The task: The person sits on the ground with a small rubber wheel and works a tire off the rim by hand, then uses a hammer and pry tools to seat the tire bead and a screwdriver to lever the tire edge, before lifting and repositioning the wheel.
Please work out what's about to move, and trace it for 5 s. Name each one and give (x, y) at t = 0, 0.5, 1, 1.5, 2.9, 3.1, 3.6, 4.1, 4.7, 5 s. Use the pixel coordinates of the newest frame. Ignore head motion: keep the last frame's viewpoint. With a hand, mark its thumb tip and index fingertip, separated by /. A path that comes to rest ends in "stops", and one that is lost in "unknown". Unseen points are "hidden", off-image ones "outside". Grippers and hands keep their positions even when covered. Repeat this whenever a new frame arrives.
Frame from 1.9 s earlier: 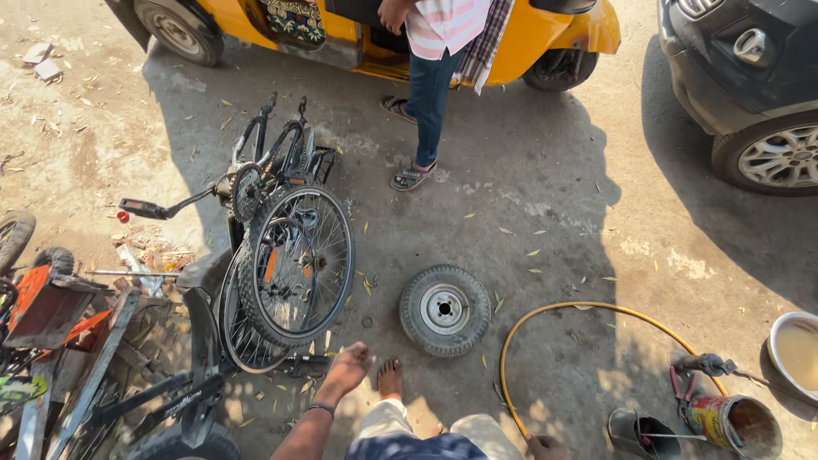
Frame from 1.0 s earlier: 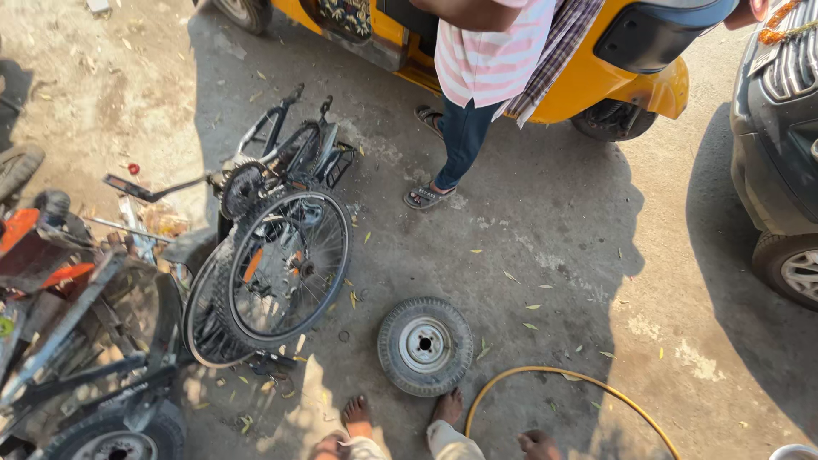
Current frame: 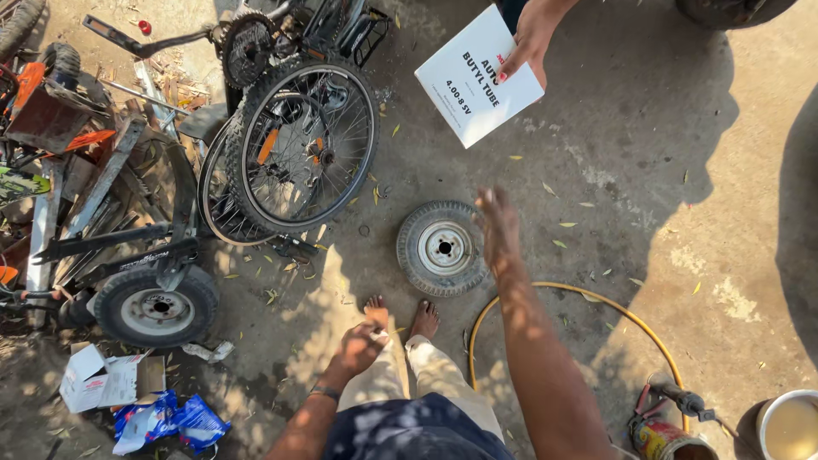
small wheel with worn grey tire: (444, 248) (444, 248) (444, 248) (451, 244) (388, 437) (381, 439) (378, 424) stops
white inner tube box: (478, 77) (473, 190) (483, 353) (507, 361) stops
left hand: (392, 337)/(386, 328) (358, 375)/(346, 369) (361, 397)/(336, 362) (341, 412)/(321, 370) (295, 438)/(309, 397) (304, 441)/(325, 401) (279, 422)/(308, 387) (306, 437)/(328, 404) outside outside
right hand: (486, 195)/(496, 185) (481, 227)/(504, 200) (485, 337)/(492, 325) (421, 246)/(440, 249) (377, 450)/(393, 446) outside outside outside outside outside

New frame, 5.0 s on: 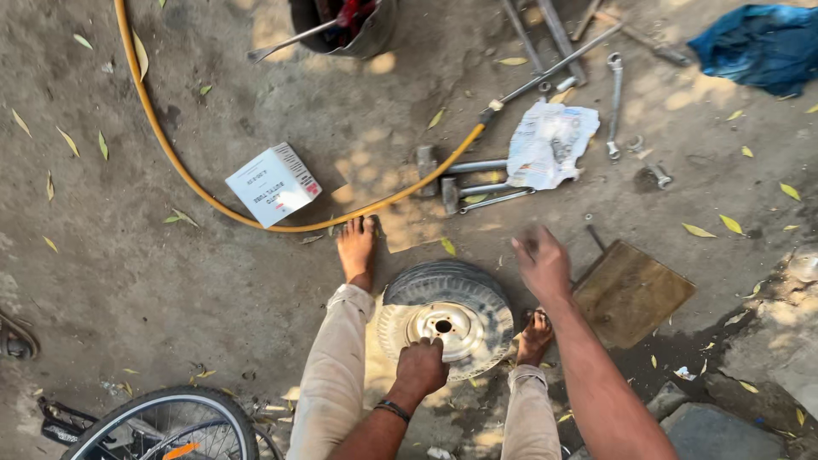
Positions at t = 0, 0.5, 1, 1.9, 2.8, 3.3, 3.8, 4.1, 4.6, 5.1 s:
small wheel with worn grey tire: (445, 322) (438, 317) (431, 320) (437, 324) (441, 322) (424, 311) (422, 310) (439, 315) (443, 320) (445, 320)
ribbed grey metal can: (343, 23) (344, 7) (372, 134) (370, 145) (361, 147) (373, 190) stops
yellow plastic tool bucket: hidden hidden hidden hidden hidden hidden outside outside (358, 85) (358, 85)
bent red-handled screwdriver: (304, 34) (304, 34) (304, 34) (355, 226) (456, 247) (501, 257) stops
bunch of metal tools and a flat block: hidden hidden hidden hidden hidden hidden hidden (340, 2) (350, 86) (364, 72)
left hand: (447, 361)/(439, 345) (439, 327)/(428, 315) (456, 329)/(445, 318) (462, 354)/(452, 339) (460, 335)/(453, 323) (363, 220)/(356, 219) (350, 208)/(347, 196) (463, 293)/(454, 281) (468, 309)/(458, 297) (461, 295)/(457, 293)
right hand: (510, 233)/(523, 228) (329, 73)/(347, 68) (354, 166)/(388, 115) (344, 204)/(355, 192) (356, 147)/(364, 135) outside outside (332, 115)/(345, 89) (346, 125)/(341, 60) (346, 86)/(352, 37)

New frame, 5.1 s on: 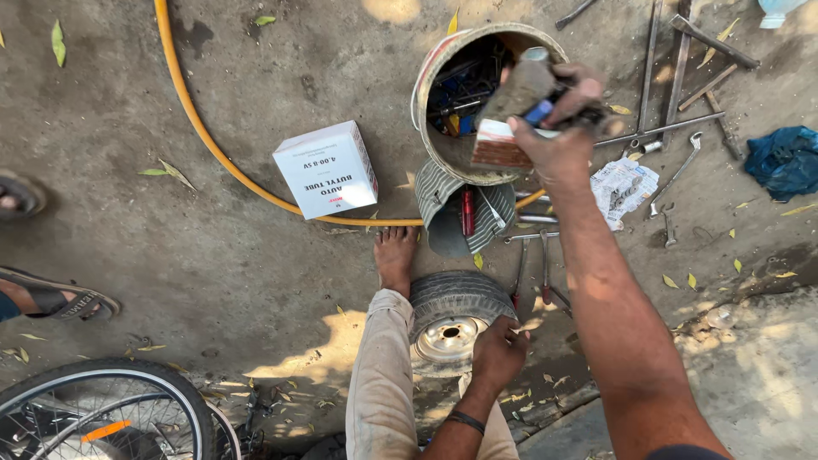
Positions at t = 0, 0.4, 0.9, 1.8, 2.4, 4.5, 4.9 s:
low wooden stool: (622, 339) (622, 339) (622, 339) (622, 339) (616, 357) hidden hidden
bunch of metal tools and a flat block: (537, 112) (609, 154) (463, 165) stops
left hand: (525, 335)/(516, 328) (525, 332)/(517, 327) (528, 333)/(520, 330) (502, 361)/(495, 351) (453, 390)/(445, 382) (454, 336)/(420, 328) (452, 341)/(418, 334)
right hand: (504, 115)/(554, 77) (574, 161)/(642, 115) (484, 105)/(500, 99) (579, 277)/(578, 270) (590, 318)/(601, 315) (536, 358)/(535, 346) (573, 430)/(567, 424)

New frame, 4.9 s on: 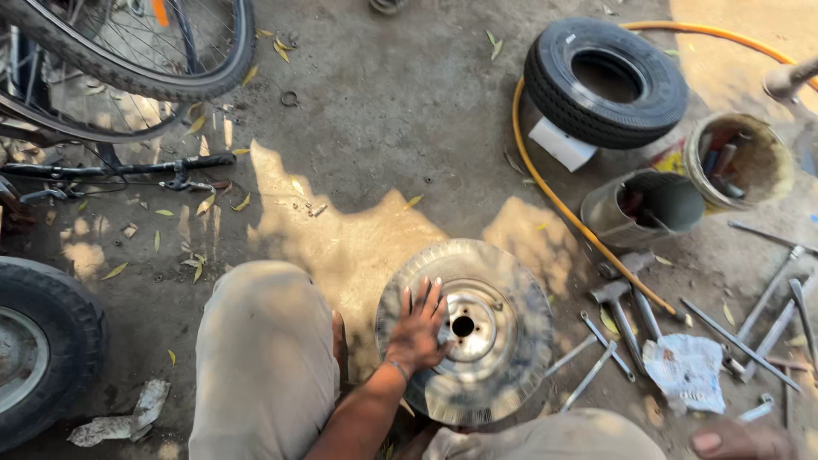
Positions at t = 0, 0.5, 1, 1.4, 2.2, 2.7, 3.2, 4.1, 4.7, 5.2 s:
small orange-handled valve tool: hidden (626, 274) (575, 292) (531, 296) (529, 289) hidden hidden hidden (521, 292) (526, 290)
left hand: (454, 346)/(443, 297) (477, 338)/(489, 298) (487, 333)/(489, 318) (471, 309)/(470, 301) (501, 285)/(495, 285) (531, 296)/(528, 287) (532, 286)/(531, 286) (533, 295)/(528, 289) (532, 296)/(523, 284) (533, 294)/(533, 290)
right hand: (660, 454)/(658, 435) (610, 277)/(613, 263) (557, 292)/(562, 295) (522, 296)/(523, 296) (513, 279)/(526, 288) (516, 284)/(523, 291) (518, 286)/(523, 292) (518, 302)/(514, 309) (538, 289)/(536, 297) (524, 288)/(534, 294)

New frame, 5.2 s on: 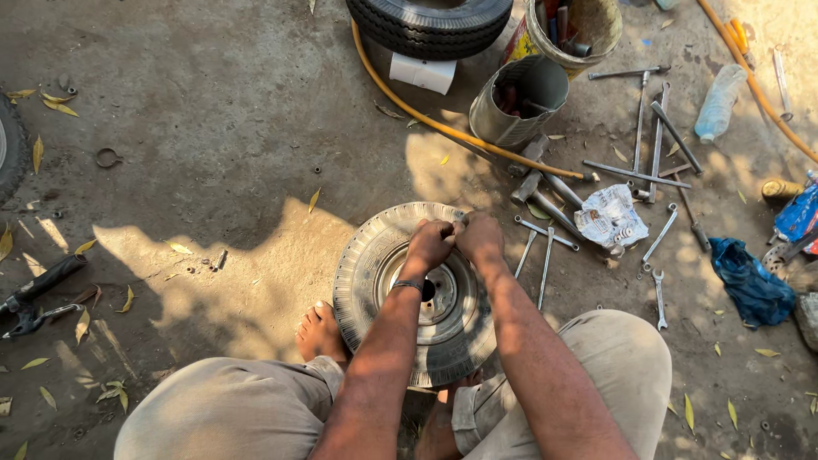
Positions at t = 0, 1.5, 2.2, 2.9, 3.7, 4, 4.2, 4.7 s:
small orange-handled valve tool: (456, 226) (458, 234) (455, 237) (457, 234) (454, 233) (458, 228) (451, 244) (449, 240)
left hand: (464, 228)/(462, 225) (467, 238)/(459, 231) (464, 237)/(457, 230) (464, 235)/(457, 234) (462, 235)/(457, 229) (462, 235)/(454, 232) (455, 250)/(443, 245) (452, 250)/(447, 244)

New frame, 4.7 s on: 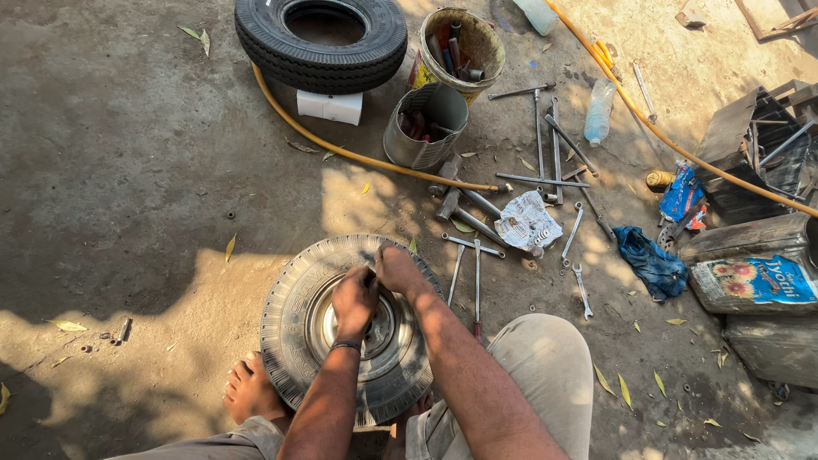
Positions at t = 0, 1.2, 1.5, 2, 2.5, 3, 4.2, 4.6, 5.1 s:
small orange-handled valve tool: (377, 266) hidden hidden (381, 256) (354, 252) (364, 253) hidden hidden hidden
left hand: (379, 276)/(373, 270) (380, 276)/(371, 270) (379, 277)/(372, 268) (379, 267)/(371, 264) (364, 262)/(356, 262) (371, 268)/(361, 266) (436, 241)/(433, 231) (397, 261)/(393, 256) (392, 263)/(391, 257)
right hand: (374, 255)/(380, 255) (377, 264)/(380, 256) (375, 262)/(382, 253) (380, 263)/(383, 236) (383, 259)/(374, 251) (383, 277)/(372, 253) (538, 185)/(524, 214) (548, 305)/(550, 322) (514, 409)/(519, 422)

